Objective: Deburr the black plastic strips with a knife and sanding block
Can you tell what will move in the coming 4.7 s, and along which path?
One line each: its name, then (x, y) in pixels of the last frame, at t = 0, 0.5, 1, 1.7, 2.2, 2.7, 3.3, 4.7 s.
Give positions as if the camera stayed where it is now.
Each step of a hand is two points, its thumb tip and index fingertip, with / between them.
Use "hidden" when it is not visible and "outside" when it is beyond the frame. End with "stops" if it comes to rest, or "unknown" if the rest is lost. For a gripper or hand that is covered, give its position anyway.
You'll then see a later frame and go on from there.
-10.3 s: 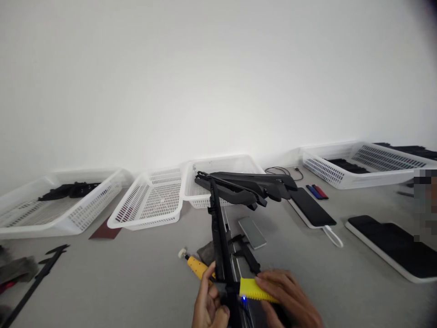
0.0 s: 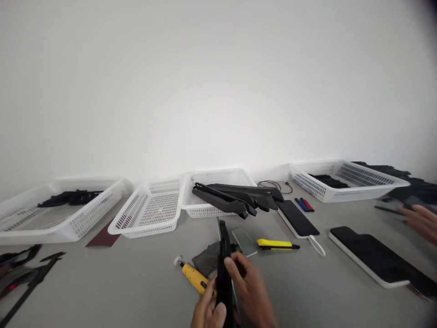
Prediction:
long black plastic strip: (224, 278) (215, 262) (213, 249) (220, 266) (219, 266) (216, 264) (213, 267) (210, 267)
gray and white sanding block: (244, 241) (241, 238) (237, 237) (235, 237) (233, 239) (227, 243) (226, 249) (224, 248)
right hand: (225, 255)/(225, 274) (238, 238)/(235, 232) (243, 236)/(233, 227) (231, 243)/(231, 229) (231, 247)/(231, 232) (219, 253)/(221, 232) (217, 257)/(221, 239) (218, 252)/(218, 236)

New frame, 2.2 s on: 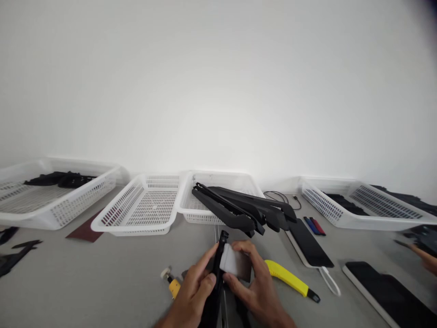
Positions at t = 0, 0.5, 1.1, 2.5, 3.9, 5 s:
long black plastic strip: (214, 292) (211, 288) (207, 293) (205, 294) (205, 283) (205, 268)
gray and white sanding block: (236, 261) (229, 267) (228, 276) (225, 273) (218, 275) (219, 269)
left hand: (212, 271)/(213, 247) (206, 265)/(211, 245) (205, 263)/(209, 244) (203, 250)/(209, 239) (201, 252)/(205, 249) (198, 248)/(204, 252)
right hand: (232, 270)/(234, 253) (217, 278)/(224, 253) (215, 285)/(223, 261) (216, 277)/(219, 257) (215, 282)/(212, 259) (214, 282)/(212, 259)

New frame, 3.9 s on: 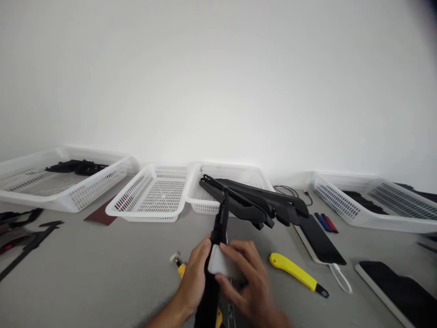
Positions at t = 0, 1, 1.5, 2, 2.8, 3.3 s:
long black plastic strip: (212, 269) (212, 256) (215, 249) stops
gray and white sanding block: (225, 262) (227, 257) (223, 271) (230, 255) (223, 293) (225, 281)
left hand: (208, 240)/(211, 237) (206, 236)/(211, 240) (210, 238)/(214, 243) (206, 237)/(213, 240) (204, 230)/(213, 230) (203, 236)/(208, 234)
right hand: (222, 269)/(219, 247) (222, 269)/(220, 247) (225, 276)/(217, 254) (226, 264)/(223, 243) (220, 298)/(211, 270) (221, 289)/(214, 263)

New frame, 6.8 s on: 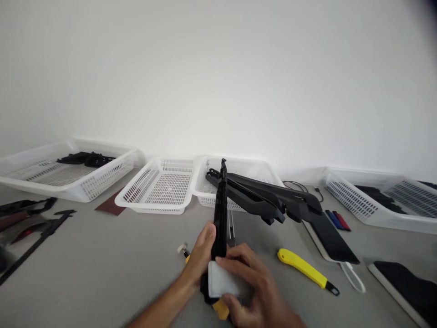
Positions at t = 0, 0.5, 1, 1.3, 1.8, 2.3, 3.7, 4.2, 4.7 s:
long black plastic strip: (220, 231) (217, 232) (221, 233) (223, 233) (227, 238) (225, 239) (224, 250) (229, 254) hidden
gray and white sanding block: (227, 281) (236, 272) (235, 261) (238, 255) (240, 254) (240, 255) (238, 248) (240, 249) (244, 242)
left hand: (216, 222)/(220, 236) (211, 220)/(222, 236) (215, 224)/(226, 228) (218, 226)/(228, 233) (220, 230)/(231, 231) (219, 234)/(226, 229) (226, 252)/(226, 227) (233, 261)/(232, 233) unknown
right hand: (226, 291)/(216, 262) (236, 277)/(226, 253) (234, 271)/(227, 248) (236, 266)/(229, 243) (241, 259)/(235, 237) (240, 262)/(233, 240) (239, 250)/(235, 231) stops

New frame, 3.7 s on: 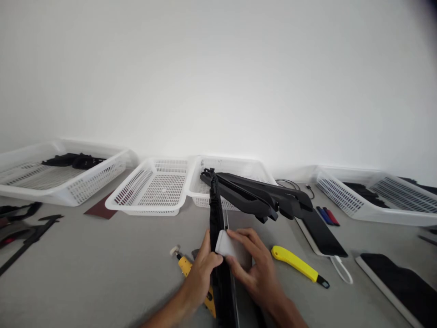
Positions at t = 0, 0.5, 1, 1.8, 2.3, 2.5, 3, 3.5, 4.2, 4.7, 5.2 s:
long black plastic strip: (218, 251) (223, 255) hidden hidden (221, 261) (221, 261) (221, 267) (221, 272) stops
gray and white sanding block: (232, 248) (234, 249) (238, 241) (240, 246) (240, 247) (242, 243) (235, 250) (234, 242) (237, 242) (247, 243) (252, 236)
left hand: (220, 253)/(220, 227) (226, 262)/(227, 233) unknown
right hand: (233, 250)/(229, 231) (234, 251)/(230, 231) (235, 250)/(231, 230) (240, 252)/(237, 231) (239, 255)/(233, 233) (241, 254)/(235, 232) (239, 255)/(234, 233) (235, 250)/(232, 231) (237, 250)/(234, 233) (249, 237)/(253, 218) (253, 246)/(255, 222)

